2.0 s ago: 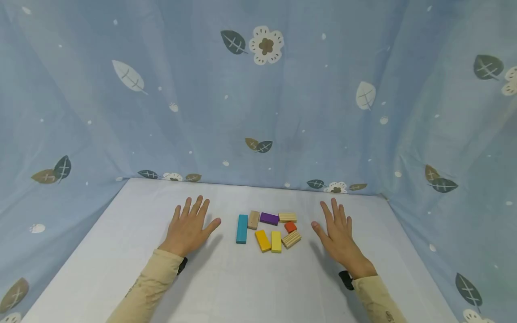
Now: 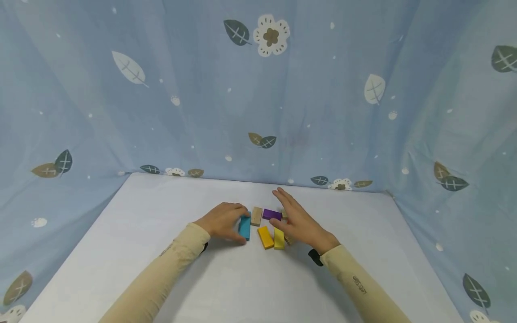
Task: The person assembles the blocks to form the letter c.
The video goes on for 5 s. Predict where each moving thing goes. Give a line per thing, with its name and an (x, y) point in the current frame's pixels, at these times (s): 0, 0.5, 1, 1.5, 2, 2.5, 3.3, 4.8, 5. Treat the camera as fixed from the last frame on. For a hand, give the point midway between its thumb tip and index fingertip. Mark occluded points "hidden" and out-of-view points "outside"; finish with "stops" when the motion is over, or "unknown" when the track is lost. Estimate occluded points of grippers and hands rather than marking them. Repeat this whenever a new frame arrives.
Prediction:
long blue block: (245, 227) (241, 223) (221, 230) (213, 240) stops
plain wooden block: (256, 216) (256, 216) (256, 216) (255, 218) (254, 217) (253, 217) (253, 215) (226, 215) (226, 214)
left hand: (246, 230) (241, 229) (221, 237) (212, 246) (209, 246) stops
right hand: (270, 207) (262, 206) (251, 213) (250, 217) (250, 218) (250, 218) (251, 217) (222, 215) (223, 213)

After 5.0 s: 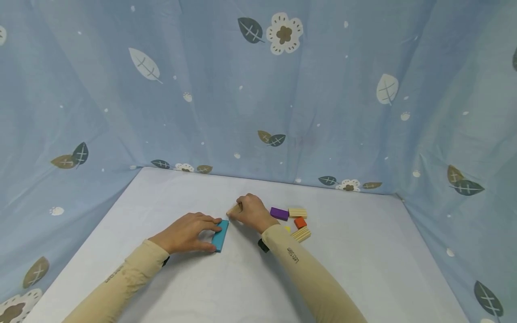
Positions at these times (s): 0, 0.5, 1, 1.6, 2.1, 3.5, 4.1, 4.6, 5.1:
right hand: (231, 210) (233, 209) (231, 210) (231, 211) (233, 209) (270, 231) (270, 238) stops

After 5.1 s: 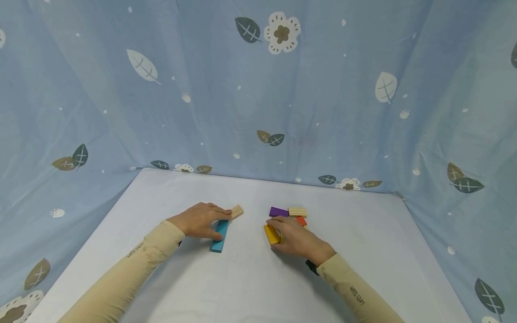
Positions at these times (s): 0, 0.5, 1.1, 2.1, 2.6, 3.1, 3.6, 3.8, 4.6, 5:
orange-yellow block: (272, 234) (269, 234) (250, 244) (232, 261) (233, 259) (233, 260) (228, 264) (228, 264) (223, 265) (222, 265)
right hand: (267, 238) (265, 239) (245, 248) (227, 266) (227, 265) (230, 265) (225, 270) (226, 271) (220, 273) (220, 273)

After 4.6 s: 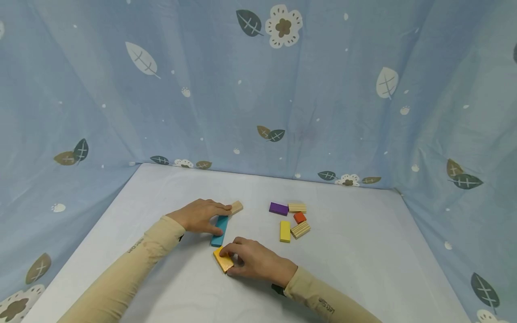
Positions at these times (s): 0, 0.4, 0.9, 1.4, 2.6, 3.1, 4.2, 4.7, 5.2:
right hand: (221, 268) (220, 268) (219, 269) (221, 267) (222, 268) (223, 267) (223, 265) (224, 266) (231, 256)

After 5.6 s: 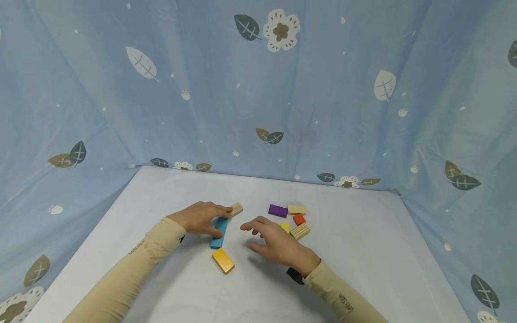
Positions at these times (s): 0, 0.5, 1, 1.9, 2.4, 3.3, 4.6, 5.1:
purple block: (278, 211) (278, 211) (278, 211) (277, 210) (276, 210) (270, 207) (254, 207) (253, 207)
right hand: (243, 240) (260, 219) (273, 210) (273, 212) (272, 214) (266, 211) (249, 209) (248, 209)

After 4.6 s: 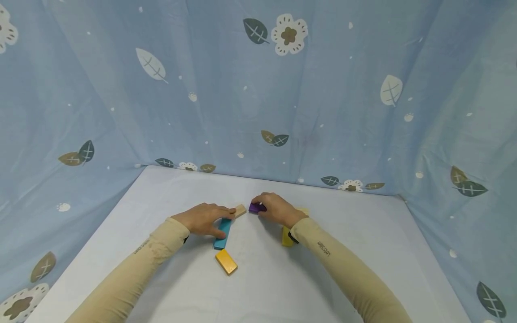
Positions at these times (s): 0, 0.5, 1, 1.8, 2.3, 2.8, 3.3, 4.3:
right hand: (253, 210) (252, 211) (252, 211) (252, 211) (252, 210) (252, 211) (255, 208) (276, 223)

